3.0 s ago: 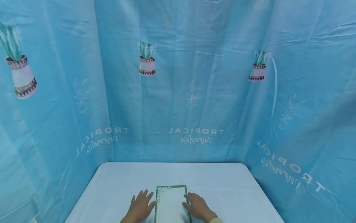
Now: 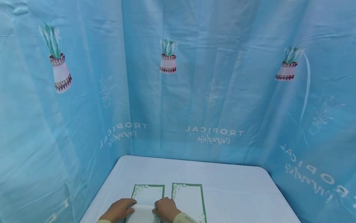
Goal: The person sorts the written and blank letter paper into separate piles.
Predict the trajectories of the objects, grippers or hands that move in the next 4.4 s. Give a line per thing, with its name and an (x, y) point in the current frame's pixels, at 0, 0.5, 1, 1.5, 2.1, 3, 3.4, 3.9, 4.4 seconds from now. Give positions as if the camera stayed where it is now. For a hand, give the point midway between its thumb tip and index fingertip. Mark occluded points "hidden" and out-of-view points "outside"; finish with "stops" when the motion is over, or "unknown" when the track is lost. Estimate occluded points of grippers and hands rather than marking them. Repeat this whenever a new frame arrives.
blank green-bordered letter paper: (189, 203) (189, 203) (189, 203) (189, 203) (193, 206) (182, 208) (165, 196) (158, 188) (138, 207)
left hand: (137, 210) (138, 209) (172, 207) (181, 212) (179, 214) (172, 205) (158, 192) (148, 184) (129, 203)
right hand: (155, 212) (157, 208) (192, 207) (198, 210) (198, 214) (190, 203) (176, 191) (166, 179) (147, 197)

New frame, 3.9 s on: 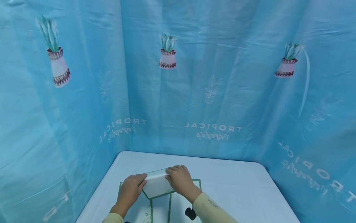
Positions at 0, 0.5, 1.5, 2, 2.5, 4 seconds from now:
blank green-bordered letter paper: (157, 183) (137, 202) (136, 203) (136, 200) stops
written green-bordered letter paper: (181, 207) (181, 207) (181, 207) (181, 207) (181, 207) (197, 199)
left hand: (148, 180) (129, 199) (127, 208) (164, 202) (180, 209) (186, 202)
right hand: (166, 175) (146, 193) (148, 206) (188, 206) (198, 210) (204, 204)

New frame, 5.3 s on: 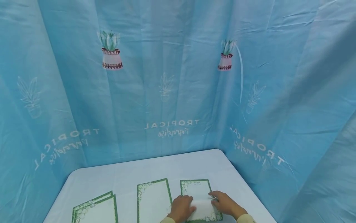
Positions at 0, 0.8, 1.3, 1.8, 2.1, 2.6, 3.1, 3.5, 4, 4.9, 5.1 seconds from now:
blank green-bordered letter paper: (155, 203) (155, 203) (155, 203) (155, 203) (151, 204) (152, 208) (153, 207) (150, 202) (110, 209) outside outside
left hand: (195, 206) (185, 204) (153, 208) (151, 214) (152, 215) (151, 215) (151, 210) (146, 204) (111, 211) outside outside
right hand: (210, 199) (194, 199) (169, 205) (164, 210) (164, 212) (164, 211) (164, 206) (160, 199) (126, 203) outside outside

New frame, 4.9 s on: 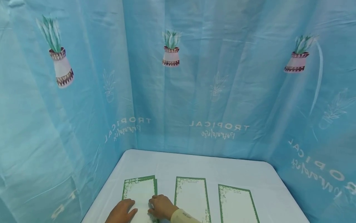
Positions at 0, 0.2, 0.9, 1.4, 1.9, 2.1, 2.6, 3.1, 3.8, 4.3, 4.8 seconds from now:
written green-bordered letter paper: (192, 199) (192, 199) (192, 199) (192, 199) (192, 199) (207, 207) (203, 208) (205, 210) (211, 204) (246, 206) (254, 219)
left hand: (137, 209) (136, 211) (168, 201) (187, 204) (186, 208) (186, 208) (186, 211) (187, 205) (193, 195) (223, 201) (235, 216)
right hand: (149, 208) (150, 209) (182, 205) (203, 208) (204, 210) (204, 211) (205, 214) (205, 207) (213, 198) (245, 205) (256, 220)

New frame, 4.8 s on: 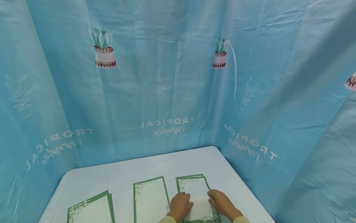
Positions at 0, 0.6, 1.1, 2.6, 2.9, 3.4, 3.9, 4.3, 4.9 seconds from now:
written green-bordered letter paper: (197, 199) (196, 197) (182, 203) (182, 203) (182, 203) (182, 203) (182, 203) (182, 203) hidden
written green-bordered letter paper: (151, 201) (151, 201) (151, 201) (145, 205) (146, 208) (149, 202) (166, 191) (190, 194) (196, 199)
left hand: (192, 202) (191, 205) (161, 199) (146, 214) (146, 210) (149, 203) (165, 193) (185, 194) (192, 204)
right hand: (209, 198) (206, 203) (185, 199) (163, 209) (163, 207) (165, 200) (181, 190) (201, 191) (206, 200)

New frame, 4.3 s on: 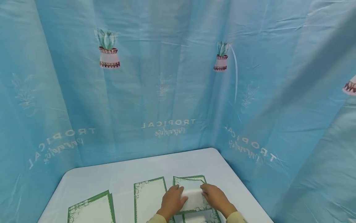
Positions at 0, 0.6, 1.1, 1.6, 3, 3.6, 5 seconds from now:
blank green-bordered letter paper: (150, 201) (150, 201) (150, 201) (150, 201) (151, 202) (151, 198) (99, 216)
left hand: (186, 194) (192, 205) (191, 204) (158, 203) (146, 214) (146, 206) unknown
right hand: (201, 192) (206, 201) (204, 203) (176, 204) (162, 209) (162, 200) (109, 222)

